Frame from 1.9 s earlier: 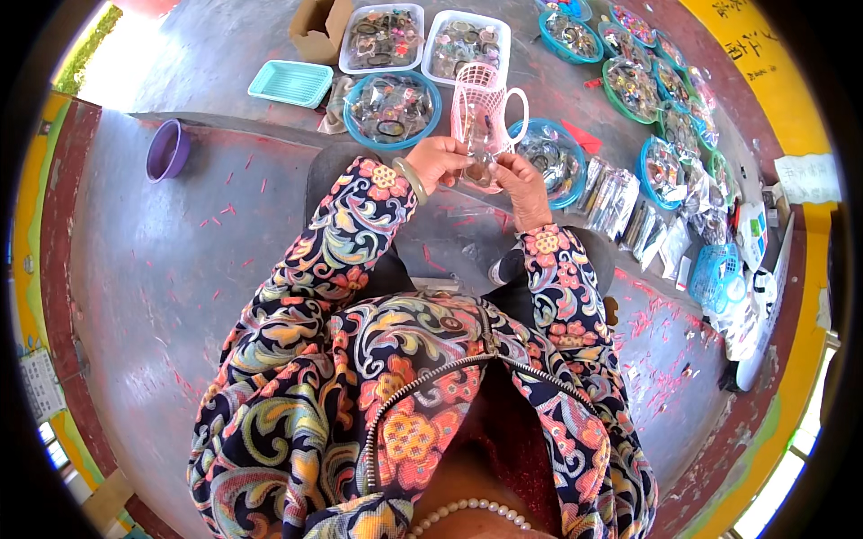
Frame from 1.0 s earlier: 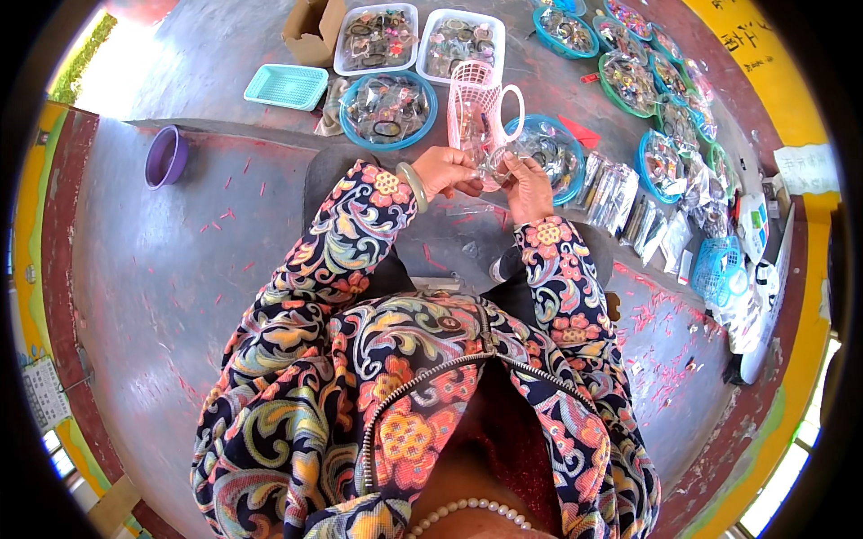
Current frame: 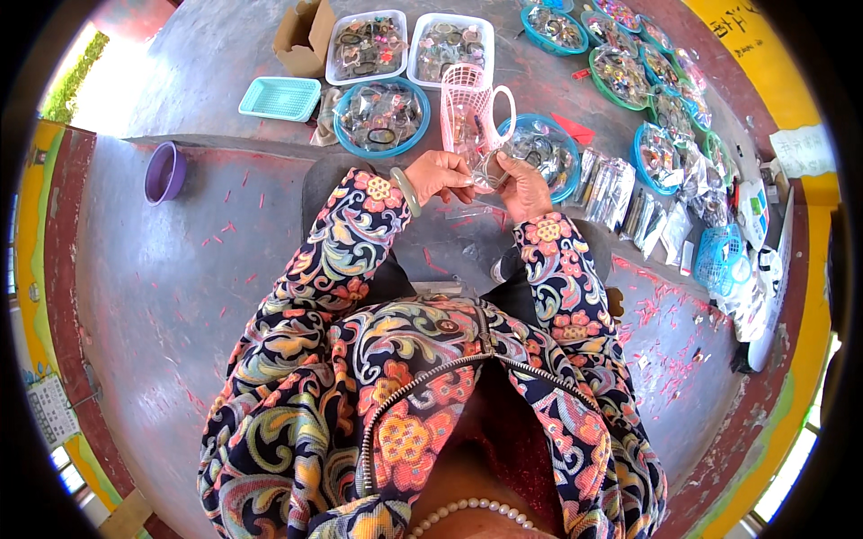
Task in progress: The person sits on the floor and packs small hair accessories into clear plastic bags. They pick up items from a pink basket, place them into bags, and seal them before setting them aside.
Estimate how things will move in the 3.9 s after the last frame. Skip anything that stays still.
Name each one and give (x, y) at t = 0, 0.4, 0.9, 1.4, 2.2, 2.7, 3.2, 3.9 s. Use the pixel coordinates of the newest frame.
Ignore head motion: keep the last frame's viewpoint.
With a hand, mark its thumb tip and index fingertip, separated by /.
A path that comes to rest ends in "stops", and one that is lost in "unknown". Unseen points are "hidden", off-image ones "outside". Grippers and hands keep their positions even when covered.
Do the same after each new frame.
clear bag with brown hair tie: (488, 171) (488, 170) (481, 162) (482, 161) (481, 163) (487, 158) (475, 139) (472, 139)
left hand: (469, 179)/(467, 182) (468, 179)/(466, 183) (463, 162)/(463, 163) (463, 166)/(465, 166) (463, 166)/(465, 170) (440, 159)/(442, 162) (446, 154)/(449, 157) (444, 155)/(449, 158)
right hand: (504, 155)/(499, 158) (503, 154)/(499, 157) (501, 155)/(492, 157) (503, 152)/(494, 152) (507, 154)/(500, 150) (511, 171)/(510, 171) (489, 141)/(485, 141) (578, 139)/(572, 135)

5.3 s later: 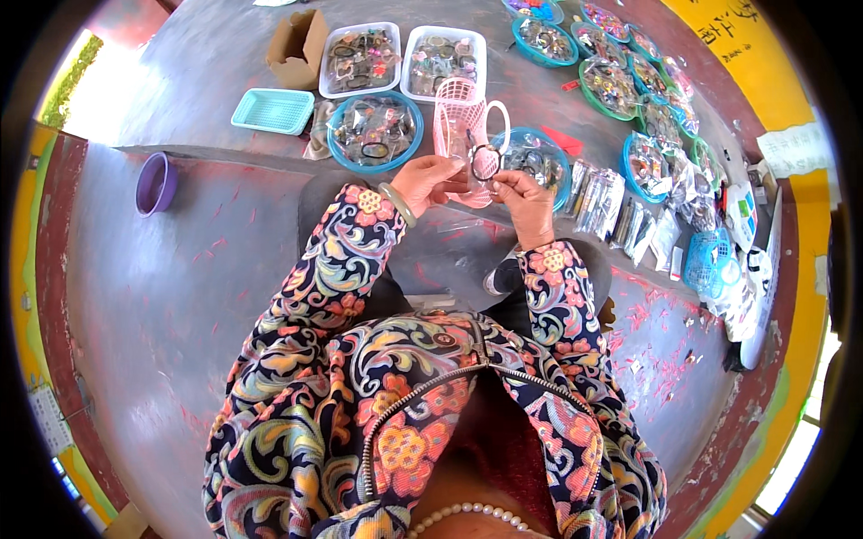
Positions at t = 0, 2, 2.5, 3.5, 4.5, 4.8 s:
clear bag with black hair tie: (484, 163) (467, 168) (470, 173) (466, 177) (465, 191) (468, 193)
right hand: (497, 185)/(495, 178) (482, 174)/(478, 177) (490, 171)/(483, 176) (484, 175)/(480, 180) stops

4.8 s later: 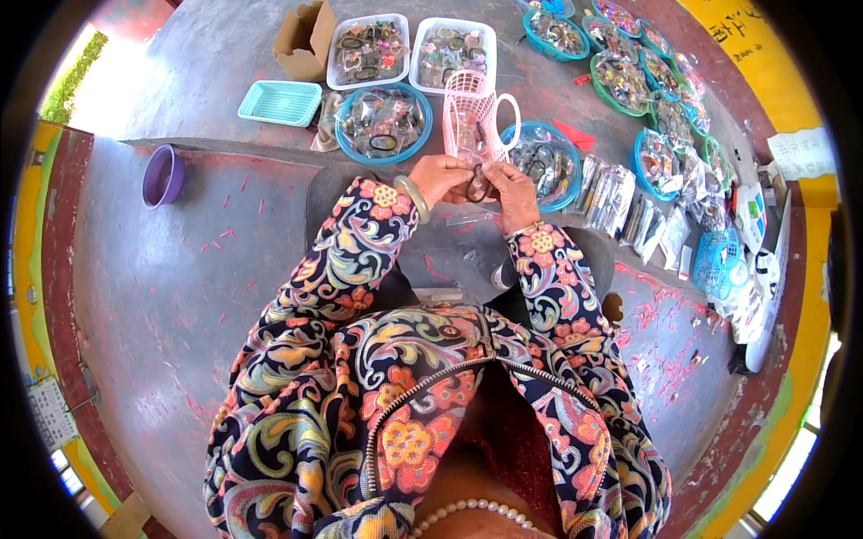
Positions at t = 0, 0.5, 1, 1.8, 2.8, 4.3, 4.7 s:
clear bag with black hair tie: (477, 185) (473, 178) (479, 182) (472, 174) (469, 169) (473, 175) (473, 175)
left hand: (469, 170)/(470, 175) (463, 164)/(465, 168) (469, 167)/(470, 170) (460, 160)/(463, 161) (466, 164)/(464, 166) (441, 149)/(448, 153) (444, 152)/(450, 156)
right hand: (490, 167)/(483, 173) (490, 167)/(482, 171) (489, 168)/(482, 174) (486, 176)/(481, 180) (487, 171)/(484, 176) (513, 158)/(511, 164) (599, 155)/(595, 158)

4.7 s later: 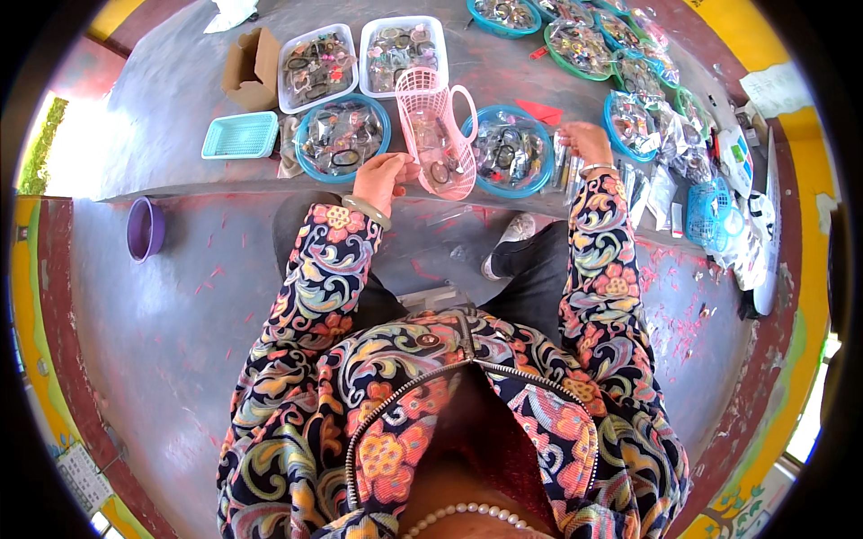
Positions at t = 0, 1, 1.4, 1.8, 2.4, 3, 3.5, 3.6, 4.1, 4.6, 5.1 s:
clear bag with thin beaded hair tie: hidden (536, 117) (447, 161) (453, 193) (435, 174) (438, 178) (434, 177) (433, 176) (437, 182) stops
left hand: (400, 156)/(409, 159) (404, 162)/(411, 165) (398, 141)/(417, 149) (443, 189)/(445, 192) (425, 169)/(427, 166) (426, 171)/(427, 171) (428, 167)/(428, 172) stops
right hand: (567, 126)/(562, 129) (552, 122)/(550, 128) (493, 163)/(475, 167) (474, 173)/(465, 183) (453, 169)/(448, 166) stops

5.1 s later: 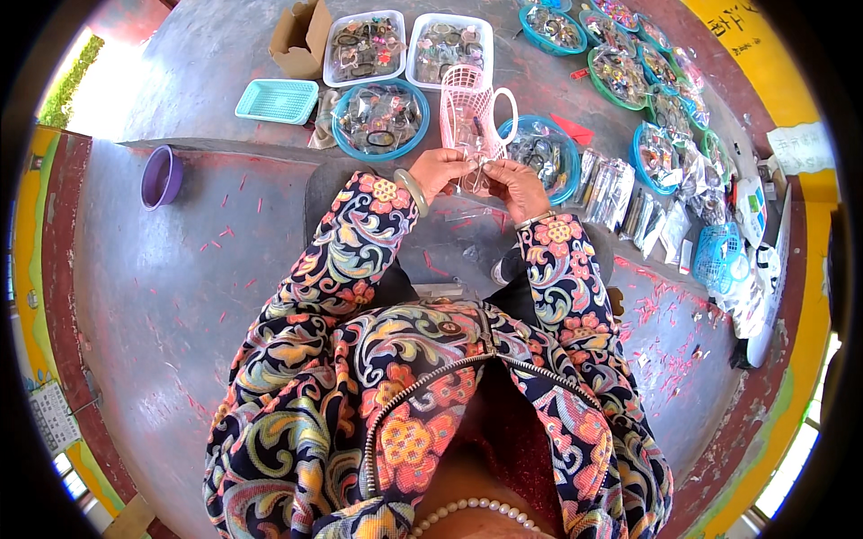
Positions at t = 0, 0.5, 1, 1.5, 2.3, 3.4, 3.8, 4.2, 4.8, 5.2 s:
clear bag with thin beaded hair tie: (476, 177) (464, 164) (476, 158) (472, 159) (473, 161) (470, 161) (472, 165) (470, 164) (467, 173) (466, 173)
left hand: (472, 164)/(473, 168) (461, 147)/(460, 159) (469, 161)/(470, 163) (463, 164)/(464, 164) (458, 157)/(461, 155) (458, 155)/(461, 155) (462, 159)/(464, 157) (459, 156)/(462, 153) (467, 162)/(470, 161) (459, 153)/(466, 155)
right hand: (490, 164)/(486, 168) (476, 177)/(476, 182) (486, 169)/(483, 175) (486, 168)/(481, 173) (481, 176)/(476, 176) (477, 176)/(474, 180) (478, 179)/(474, 182) (475, 178)/(472, 181) (470, 186)/(468, 190) (471, 185)/(469, 189)

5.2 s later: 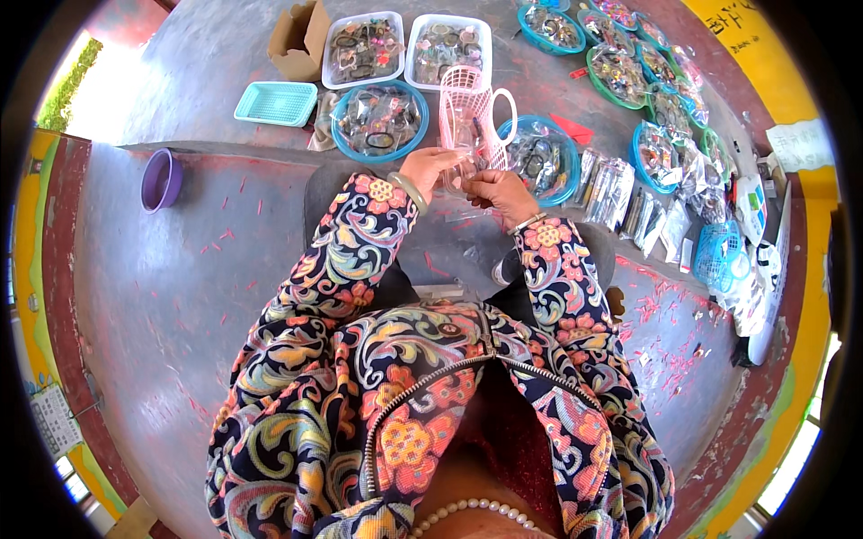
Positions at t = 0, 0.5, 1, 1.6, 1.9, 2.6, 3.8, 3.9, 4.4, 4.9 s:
clear bag with thin beaded hair tie: (464, 172) (491, 149) (474, 138) (480, 135) hidden hidden hidden hidden hidden hidden
clear bag with black hair tie: hidden hidden hidden (537, 167) (537, 167) (539, 166) (498, 151) (490, 150) (481, 146) (487, 150)
left hand: (457, 153)/(464, 155) (435, 138)/(443, 143) (444, 143)/(454, 147) (441, 142)/(450, 146) (437, 144)/(447, 149) (443, 148)/(453, 154) (480, 164)/(481, 171) stops
right hand: (469, 185)/(467, 189) (507, 157)/(506, 162) (490, 144)/(488, 154) (585, 155)/(583, 160) (542, 175)/(545, 180) (532, 176)/(535, 185) (510, 171)/(514, 171) (503, 170)/(506, 169) (489, 172)/(490, 178) (492, 174)/(492, 176)

